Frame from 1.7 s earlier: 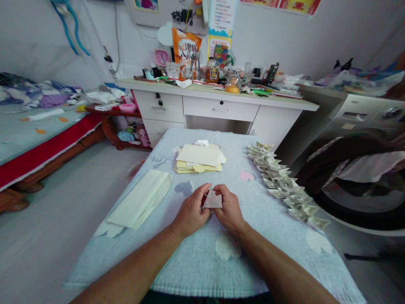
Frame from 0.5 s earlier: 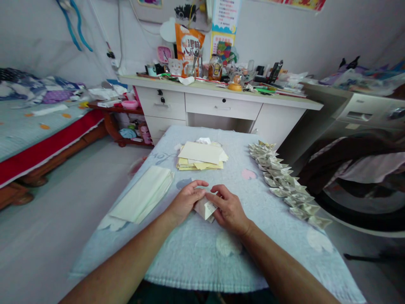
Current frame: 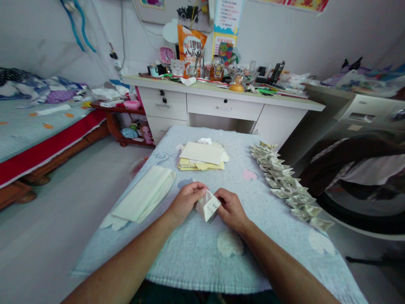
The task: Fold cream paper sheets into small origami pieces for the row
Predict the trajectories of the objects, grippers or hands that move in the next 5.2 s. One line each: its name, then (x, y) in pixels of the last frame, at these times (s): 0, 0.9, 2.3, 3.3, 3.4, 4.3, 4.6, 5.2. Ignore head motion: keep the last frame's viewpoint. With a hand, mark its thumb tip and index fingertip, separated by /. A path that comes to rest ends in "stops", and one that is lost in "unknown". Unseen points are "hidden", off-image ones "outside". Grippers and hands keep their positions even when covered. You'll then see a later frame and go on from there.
small folded cream origami paper: (208, 205) (208, 204) (213, 202) (213, 192) (214, 189) stops
left hand: (208, 190)/(207, 191) (207, 189)/(205, 194) (213, 197)/(213, 194) (213, 196)/(212, 195) (211, 193)/(212, 192) (206, 198)/(209, 198) (208, 200)/(213, 198) (205, 201)/(211, 202)
right hand: (215, 203)/(214, 205) (215, 201)/(209, 192) (216, 193)/(216, 199) (219, 192)/(222, 177) (217, 196)/(220, 181) (214, 199)/(217, 192) (213, 199)/(213, 194) (214, 197)/(217, 194)

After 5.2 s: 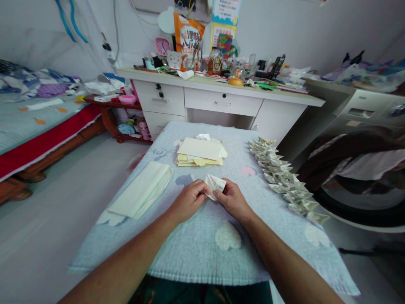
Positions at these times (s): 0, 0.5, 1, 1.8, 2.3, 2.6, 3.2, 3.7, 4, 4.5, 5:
small folded cream origami paper: (215, 186) (215, 186) (208, 186) (207, 189) (208, 189) (210, 192) (209, 195) (211, 198) (211, 192) (207, 189) (209, 187)
left hand: (203, 196)/(209, 197) (208, 195)/(210, 194) (211, 193)/(204, 171) (212, 195)/(211, 185) (211, 193)/(210, 186) (213, 197)/(212, 188) (212, 198)/(212, 187) (214, 200)/(211, 199) (210, 196)/(208, 195) (201, 189)/(205, 187) (200, 183)/(199, 172)
right hand: (212, 193)/(215, 189) (210, 196)/(215, 190) (212, 190)/(214, 191) (213, 187)/(216, 193) (216, 185)/(217, 193) (211, 188)/(215, 193) (212, 190)/(214, 193) (213, 189)/(216, 194) (221, 183)/(219, 191) (213, 191)/(215, 180) (214, 190)/(218, 178)

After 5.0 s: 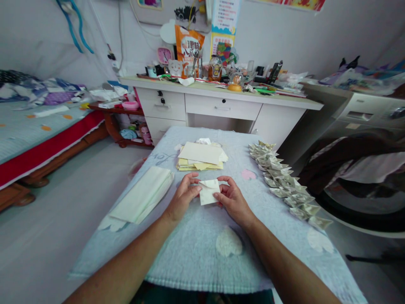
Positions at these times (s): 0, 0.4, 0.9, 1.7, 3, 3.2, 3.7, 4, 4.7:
small folded cream origami paper: (209, 192) (207, 195) (207, 204) (207, 205) (212, 202) (213, 202) (212, 200) (212, 200) (213, 197)
left hand: (200, 187)/(199, 176) (204, 190)/(200, 177) (206, 192)/(206, 181) (204, 193)/(206, 182) (214, 205)/(214, 192) (214, 200)/(213, 198) (213, 199)/(211, 198) (211, 199)/(209, 200) (208, 194)/(208, 195)
right hand: (215, 194)/(218, 182) (211, 199)/(215, 183) (212, 196)/(210, 198) (210, 199)/(207, 199) (216, 191)/(219, 196) (215, 192)/(219, 196) (216, 191)/(217, 195) stops

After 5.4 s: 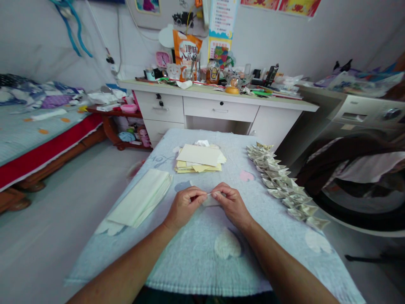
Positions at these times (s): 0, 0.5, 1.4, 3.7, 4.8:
small folded cream origami paper: (211, 199) (212, 201) (212, 199) (212, 207) (208, 209)
left hand: (206, 196)/(209, 199) (207, 196)/(207, 200) (205, 195)/(204, 199) (215, 224)/(214, 222) (208, 214)/(212, 187)
right hand: (213, 194)/(211, 197) (211, 196)/(212, 199) (216, 191)/(214, 197) (224, 194)/(220, 193) (215, 201)/(220, 190)

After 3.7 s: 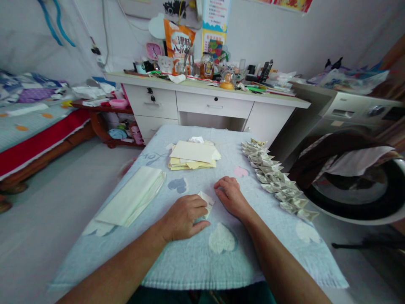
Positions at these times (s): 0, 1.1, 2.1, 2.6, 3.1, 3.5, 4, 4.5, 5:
left hand: (209, 220)/(208, 218) (202, 210)/(206, 184) (201, 211)/(210, 188) (205, 207)/(212, 203) (205, 207)/(210, 202) (207, 204)/(208, 201) (205, 204)/(201, 207) (204, 202)/(202, 204) (202, 202)/(201, 204)
right hand: (218, 191)/(214, 190) (209, 197)/(214, 187) (213, 201)/(215, 198) (217, 207)/(211, 197) (216, 206)/(211, 199) (215, 198)/(214, 202) (220, 204)/(215, 202) (217, 202)/(214, 203) (213, 200)/(212, 203)

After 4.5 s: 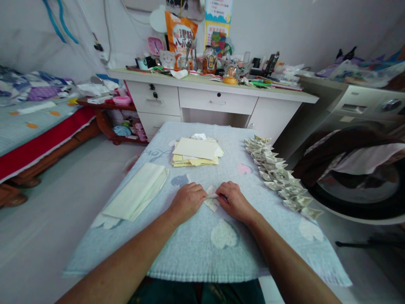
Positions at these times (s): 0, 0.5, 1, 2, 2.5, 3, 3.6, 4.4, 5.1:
left hand: (206, 198)/(205, 200) (204, 198)/(203, 200) (204, 195)/(202, 197) (203, 197)/(203, 199) (204, 194)/(203, 198) (202, 193)/(202, 198) (202, 193)/(201, 198) (214, 207)/(218, 203) (211, 208)/(219, 204)
right hand: (220, 198)/(217, 199) (215, 196)/(215, 199) (216, 193)/(216, 196) (223, 197)/(221, 196) (221, 194)/(221, 196) (221, 192)/(222, 196) stops

